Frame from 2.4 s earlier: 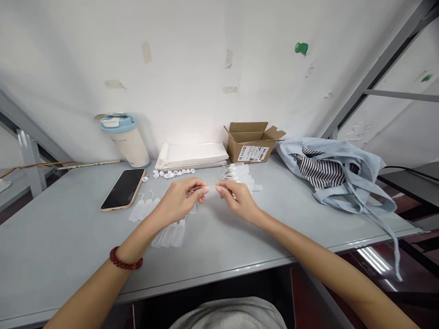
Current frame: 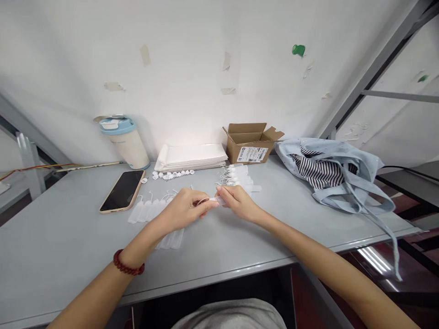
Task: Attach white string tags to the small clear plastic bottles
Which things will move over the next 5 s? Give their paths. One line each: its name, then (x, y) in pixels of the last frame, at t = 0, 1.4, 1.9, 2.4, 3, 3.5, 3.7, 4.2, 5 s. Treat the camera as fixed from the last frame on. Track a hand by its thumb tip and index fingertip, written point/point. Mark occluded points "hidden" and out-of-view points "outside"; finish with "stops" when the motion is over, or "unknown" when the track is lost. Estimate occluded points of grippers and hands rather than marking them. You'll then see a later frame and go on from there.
clear plastic bottle with white tip: (219, 199) (244, 208) (244, 208) hidden hidden hidden hidden hidden hidden
clear plastic bottle with tether: (178, 239) (178, 239) (179, 233) (196, 211) (212, 186) (212, 185) (211, 186) (206, 199) (210, 192)
small white nozzle cap: (144, 181) hidden hidden (176, 174) (196, 178) (197, 177) (197, 177) (202, 183) (202, 186)
left hand: (219, 202)/(204, 218) (156, 183)/(150, 186) (156, 180)/(153, 183) (182, 171)/(179, 177) (198, 175)/(199, 176) (198, 174)/(198, 175) (198, 175)/(198, 175) (203, 180)/(205, 181) (205, 185)/(202, 184)
right hand: (217, 186)/(220, 205) (196, 213)/(207, 228) (178, 236)/(190, 239) (196, 212)/(210, 219) (212, 191)/(210, 189) (213, 195)/(210, 175) (213, 196)/(208, 177) (209, 206)/(202, 192) (211, 198)/(206, 191)

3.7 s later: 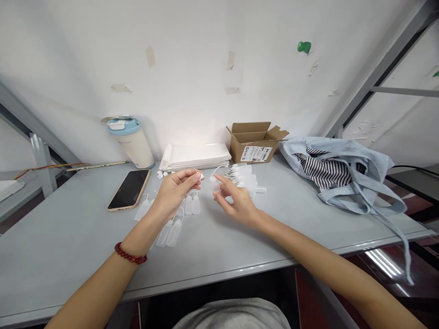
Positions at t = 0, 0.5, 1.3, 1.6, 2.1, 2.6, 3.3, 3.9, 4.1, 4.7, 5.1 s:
clear plastic bottle with tether: (215, 186) (210, 198) (214, 191) (209, 188) (214, 187) (215, 183) (217, 187) stops
small white nozzle cap: (201, 176) (206, 183) (207, 185) (200, 186) (207, 187) (207, 182) (209, 187) (207, 189) (207, 187) (207, 187) (210, 189)
left hand: (202, 174)/(202, 174) (207, 180)/(209, 180) (209, 184)/(206, 183) (207, 180)/(205, 190) (212, 191)/(212, 190) (206, 176)/(201, 183) (212, 191)/(213, 192) (210, 182)/(207, 201) (211, 190)/(215, 194) (209, 181)/(205, 204) (211, 190)/(208, 200)
right hand: (217, 195)/(212, 177) (213, 205)/(206, 191) (215, 197)/(210, 190) (218, 193)/(212, 185) (221, 183)/(220, 193) (223, 181)/(217, 184) (222, 183)/(221, 187) (222, 192)/(217, 190) (224, 190)/(219, 189) (224, 191)/(218, 189) (221, 186)/(218, 187)

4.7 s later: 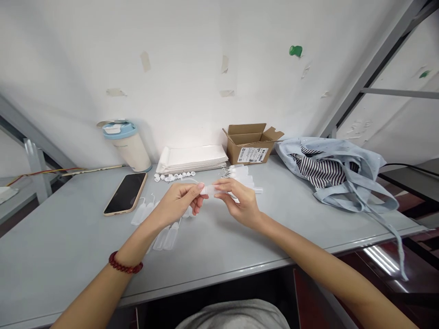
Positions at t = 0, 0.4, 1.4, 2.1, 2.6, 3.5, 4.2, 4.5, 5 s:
clear plastic bottle with tether: (210, 190) (213, 191) (239, 169) hidden hidden hidden hidden hidden hidden
clear plastic bottle with tether: (193, 210) (193, 210) (193, 210) (193, 210) (193, 210) (202, 195) (201, 194) (204, 192) (205, 190)
small white nozzle cap: (202, 189) (206, 191) (231, 170) hidden hidden hidden hidden hidden hidden
small white nozzle cap: hidden hidden hidden (166, 178) (167, 183) (188, 191) (195, 192) (198, 190) (198, 188)
left hand: (205, 184)/(201, 206) (208, 192)/(205, 203) (168, 177)/(170, 180) (168, 181)/(170, 177) (169, 184)/(168, 184) (192, 190)/(193, 192) (199, 191)/(196, 200) (202, 190)/(203, 194) (201, 185)/(203, 189)
right hand: (221, 193)/(214, 191) (217, 188)/(215, 189) (243, 168)/(241, 165) (214, 196)/(210, 193) (207, 201)/(206, 206) (205, 198)/(212, 201) (206, 195)/(202, 191) (207, 190)/(205, 194) (208, 190)/(205, 187)

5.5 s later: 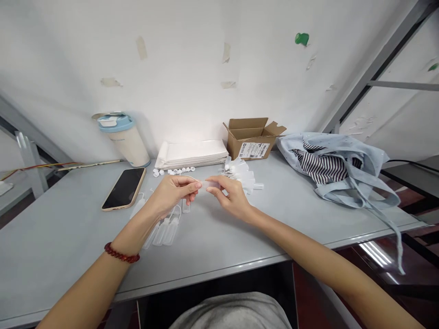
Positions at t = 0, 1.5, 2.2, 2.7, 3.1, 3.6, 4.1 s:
clear plastic bottle with tether: (206, 186) (207, 183) (212, 187) (203, 190) (209, 188) (238, 156) hidden
small white nozzle cap: (199, 185) (200, 183) (206, 187) (197, 190) (202, 188) (231, 153) hidden
left hand: (205, 185)/(198, 193) (205, 179)/(201, 197) (209, 189)/(203, 197) (206, 181)/(191, 198) (205, 181)/(200, 198) (160, 172)/(163, 173) (159, 178)/(162, 178)
right hand: (208, 187)/(204, 184) (209, 186)/(205, 180) (210, 176)/(226, 187) (203, 196)/(202, 190) (205, 189)/(203, 195) (237, 157)/(235, 153) (221, 174)/(217, 170)

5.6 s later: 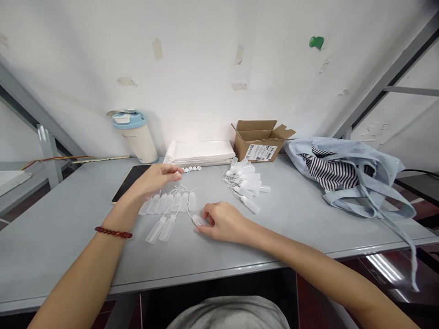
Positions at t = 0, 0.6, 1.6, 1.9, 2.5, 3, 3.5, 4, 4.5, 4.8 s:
clear plastic bottle with tether: (200, 222) (205, 200) (218, 185) (216, 181) (217, 180) (216, 182) (218, 182) stops
small white nozzle cap: (182, 172) (186, 167) (212, 183) (209, 179) (210, 179) (210, 181) (212, 181) (211, 184) stops
left hand: (184, 174)/(185, 173) (188, 166)/(185, 165) (215, 183)/(209, 181) (216, 180)/(209, 179) (215, 177)/(213, 177) (215, 178)/(214, 178) (217, 183)/(219, 184) (217, 181)/(208, 199) (219, 185)/(216, 189) (217, 181)/(214, 197)
right hand: (197, 230)/(205, 223) (205, 206)/(208, 208) (217, 178)/(218, 192) (215, 179)/(221, 189) (220, 173)/(221, 190) (219, 174)/(220, 190) (219, 174)/(224, 191) (216, 180)/(223, 194) (217, 178)/(221, 193) (216, 187)/(215, 187)

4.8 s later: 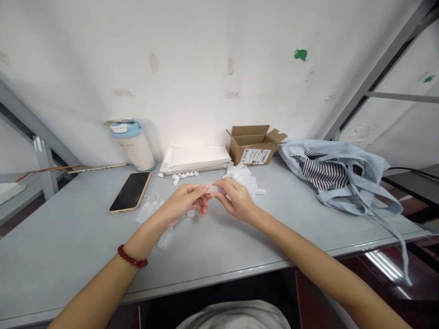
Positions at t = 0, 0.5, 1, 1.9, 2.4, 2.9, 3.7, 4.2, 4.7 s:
clear plastic bottle with tether: (214, 190) (215, 192) (222, 197) (236, 167) hidden hidden hidden hidden hidden
clear plastic bottle with tether: (191, 213) (191, 213) (191, 213) (191, 213) (191, 213) (189, 210) (198, 205) (203, 204) (221, 179)
small white nozzle cap: (208, 190) (210, 193) (216, 197) (230, 169) hidden hidden hidden hidden hidden
small white nozzle cap: hidden hidden hidden (176, 181) (176, 181) (177, 184) (178, 185) (182, 185) (198, 183)
left hand: (213, 186)/(211, 202) (215, 190)/(207, 207) (219, 200)/(211, 207) (178, 179)/(178, 185) (176, 183)/(179, 179) (177, 185)/(179, 184) (179, 185)/(180, 185) (184, 184)/(184, 186) (200, 182)/(201, 184)
right hand: (212, 192)/(211, 191) (213, 185)/(226, 195) (217, 193)/(230, 197) (240, 163)/(235, 161) (220, 179)/(216, 173) (191, 213)/(187, 207) (199, 208)/(200, 199) (202, 208)/(198, 201) (218, 174)/(217, 181)

